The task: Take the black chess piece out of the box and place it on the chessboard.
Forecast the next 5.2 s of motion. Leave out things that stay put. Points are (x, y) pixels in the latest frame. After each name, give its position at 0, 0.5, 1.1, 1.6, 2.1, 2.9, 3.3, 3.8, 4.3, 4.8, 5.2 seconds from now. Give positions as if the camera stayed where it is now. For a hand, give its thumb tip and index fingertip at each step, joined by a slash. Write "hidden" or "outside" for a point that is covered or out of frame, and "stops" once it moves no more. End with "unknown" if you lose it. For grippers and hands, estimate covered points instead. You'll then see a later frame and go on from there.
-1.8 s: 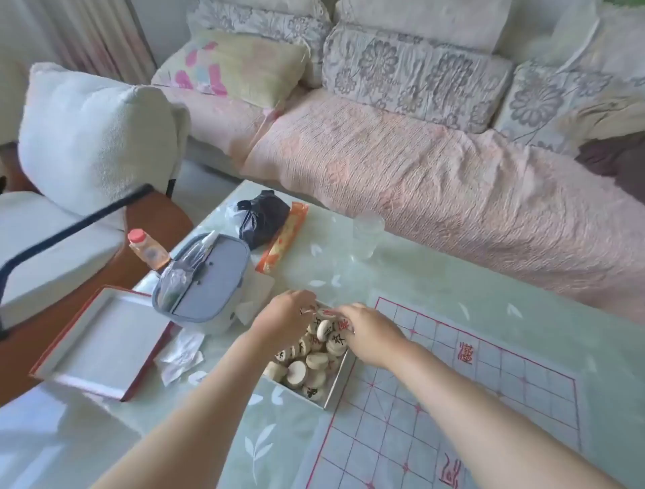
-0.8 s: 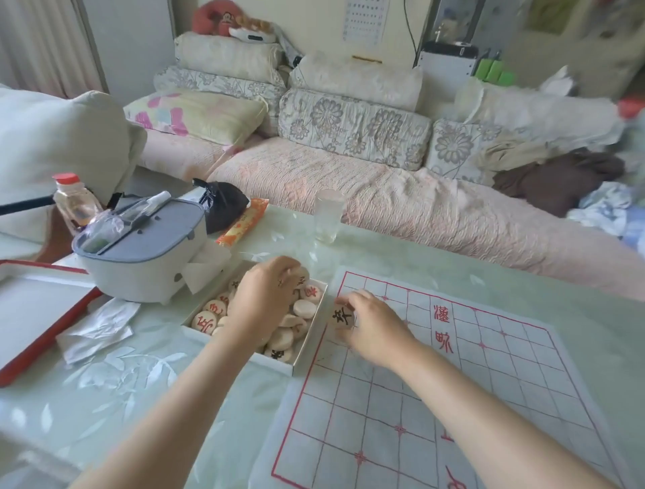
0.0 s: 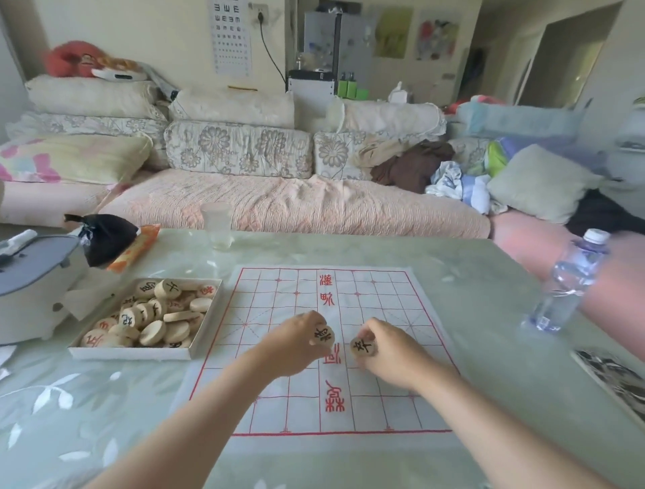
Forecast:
round wooden chess piece, black soldier 卒: (363, 347) (384, 316) hidden hidden (365, 322) stops
round wooden chess piece, black general 將: (322, 336) (342, 329) (352, 324) (379, 319) (433, 323) stops
round wooden chess piece, black soldier 卒: hidden hidden hidden hidden hidden hidden hidden hidden (134, 308) (170, 300) (174, 305)
left hand: (331, 347)/(324, 324) (345, 340)/(345, 314) (361, 339)/(355, 311) (369, 317)/(369, 306) (374, 318)/(373, 315) (257, 318)/(259, 303) (129, 321)/(147, 296) (114, 321)/(137, 301) (122, 322)/(129, 319) (125, 326)/(135, 328) (122, 302)/(133, 302)
right hand: (355, 352)/(359, 339) (376, 319)/(384, 315) (360, 317)/(359, 316) (372, 322)/(380, 310) (433, 320)/(434, 319) (296, 331)/(288, 327) (192, 313)/(183, 307) (136, 309)/(135, 305) (149, 309)/(145, 305) (183, 292)/(175, 284) (188, 298)/(182, 290)

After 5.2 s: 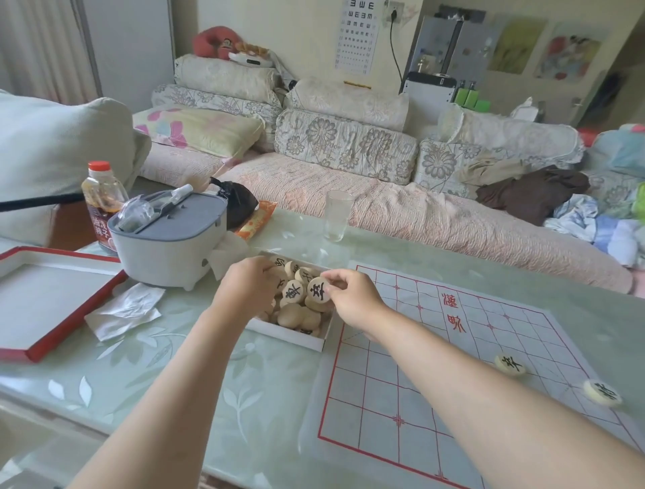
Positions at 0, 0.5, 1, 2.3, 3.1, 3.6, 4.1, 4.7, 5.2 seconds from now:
round wooden chess piece, black soldier 卒: (319, 290) (438, 331) (536, 404) (538, 429) stops
round wooden chess piece, black cannon 炮: (274, 277) (392, 333) (467, 387) (557, 401) (602, 483) stops
round wooden chess piece, black advisor 士: hidden hidden (319, 282) (319, 282) (319, 282) (319, 282) (311, 280) (302, 278) (307, 276)
left hand: (271, 274)/(277, 276) (395, 326)/(411, 320) (481, 375)/(489, 375) (611, 446)/(593, 412) (579, 444)/(562, 427) (516, 385)/(519, 370) (330, 302)/(337, 291) (283, 292)/(282, 274) (273, 279)/(283, 273)
right hand: (327, 285)/(320, 275) (451, 327)/(438, 313) (560, 399)/(535, 389) (582, 420)/(583, 406) outside (538, 403)/(525, 384) (360, 318)/(350, 310) (293, 281)/(292, 271) (301, 276)/(303, 266)

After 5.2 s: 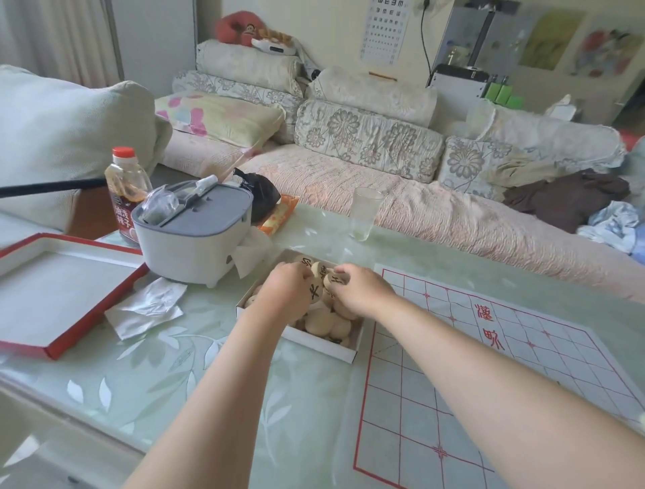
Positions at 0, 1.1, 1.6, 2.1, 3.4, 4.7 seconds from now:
round wooden chess piece, black advisor 士: (337, 279) (573, 363) outside hidden (636, 394) (636, 394)
round wooden chess piece, black chariot 車: (313, 291) (506, 360) (614, 382) (597, 375) outside hidden
left hand: (301, 281)/(311, 275) (496, 352)/(514, 350) (615, 368)/(619, 362) (602, 365)/(597, 357) outside (322, 282)/(331, 264)
right hand: (330, 279)/(331, 267) (566, 370)/(569, 352) outside outside/(635, 374) outside (362, 293)/(352, 281)

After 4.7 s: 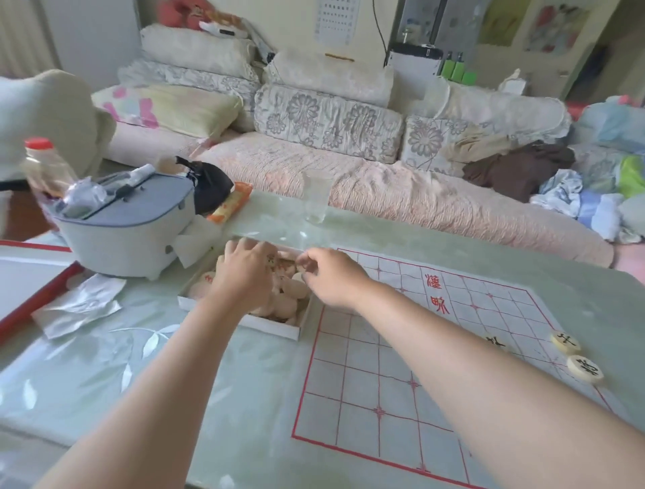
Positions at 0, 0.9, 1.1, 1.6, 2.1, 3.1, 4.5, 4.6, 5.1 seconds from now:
round wooden chess piece, black horse 馬: hidden hidden (252, 246) (253, 246) (363, 257) (548, 300) (540, 304) stops
round wooden chess piece, black elephant 象: hidden (233, 247) (221, 249) (229, 247) (328, 261) (502, 299) (556, 318) (548, 321) (550, 320)
left hand: (264, 264)/(275, 245) (223, 245)/(218, 238) (200, 248)/(212, 230) (208, 247)/(222, 230) (323, 250)/(325, 244) (512, 289)/(515, 285) (538, 322)/(532, 310) (538, 316)/(534, 305) (479, 295)/(473, 279)
right hand: (304, 271)/(296, 261) (242, 256)/(229, 222) (254, 249)/(246, 230) (247, 256)/(249, 233) (354, 266)/(357, 251) (547, 301)/(551, 298) (558, 318)/(567, 317) (554, 317)/(564, 322) (508, 291)/(505, 296)

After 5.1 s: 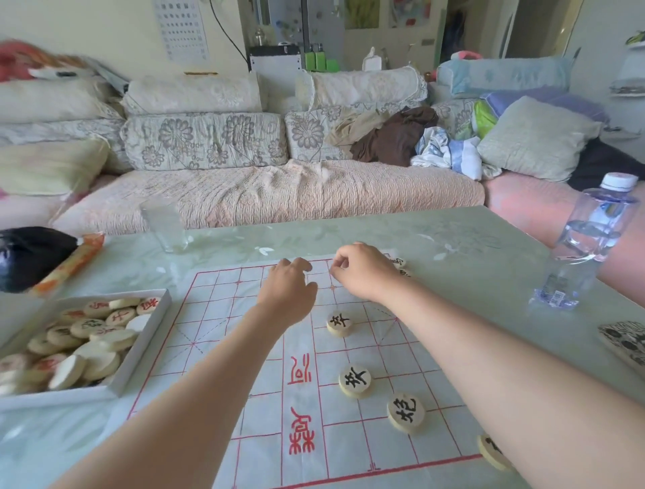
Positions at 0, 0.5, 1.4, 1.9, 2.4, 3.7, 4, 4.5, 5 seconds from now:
round wooden chess piece, black cannon 炮: hidden hidden (84, 323) (86, 323) (83, 325) (329, 278) (359, 267) (353, 265) hidden
round wooden chess piece, black elephant 象: hidden hidden hidden hidden hidden (257, 306) (300, 293) (310, 289) (323, 291)
left hand: (311, 280)/(309, 265) (107, 320)/(116, 297) (42, 337)/(60, 334) (41, 340)/(54, 328) (42, 347)/(63, 329) (248, 294)/(256, 295) (299, 286)/(301, 285) (303, 285)/(302, 281) (314, 292)/(307, 293)
right hand: (334, 267)/(333, 273) (137, 314)/(130, 315) (59, 336)/(76, 329) (61, 339)/(66, 318) (49, 344)/(64, 326) (317, 288)/(326, 274) (350, 266)/(358, 265) (347, 265)/(349, 258) (305, 305)/(307, 295)

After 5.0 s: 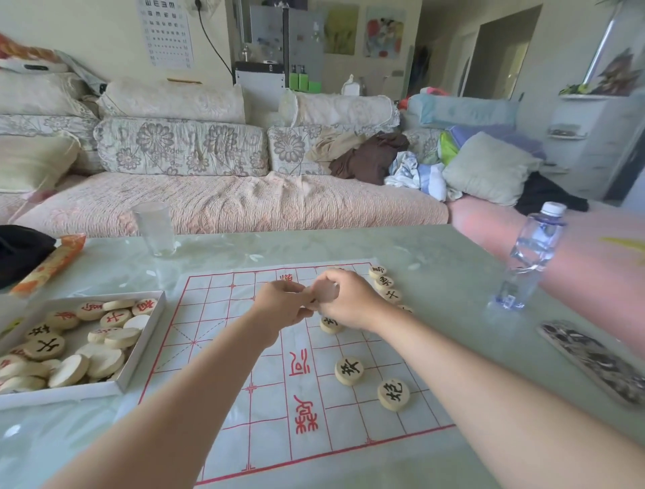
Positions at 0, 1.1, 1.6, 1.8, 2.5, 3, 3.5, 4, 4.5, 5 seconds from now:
round wooden chess piece, black elephant 象: (324, 291) (418, 335) (427, 355) (428, 359) hidden hidden hidden hidden hidden hidden
round wooden chess piece, black advisor 士: (43, 346) (43, 346) (43, 346) (43, 346) (43, 346) (32, 343) (19, 341) (7, 338) (11, 351) (120, 344)
round wooden chess piece, black soldier 卒: hidden hidden hidden hidden hidden hidden (13, 382) (13, 382) (8, 383) (166, 322)
left hand: (316, 292)/(307, 294) (364, 379)/(363, 352) (362, 381)/(361, 351) (361, 385)/(361, 350) (168, 358)/(171, 343) (20, 366)/(34, 344) outside outside outside (96, 335)/(109, 322)
right hand: (308, 303)/(310, 295) (418, 339)/(413, 326) (432, 357)/(424, 350) (434, 359)/(424, 352) (220, 345)/(211, 336) (88, 340)/(75, 334) (31, 351)/(49, 336) (17, 344)/outside (1, 383)/(9, 377) (181, 309)/(164, 304)

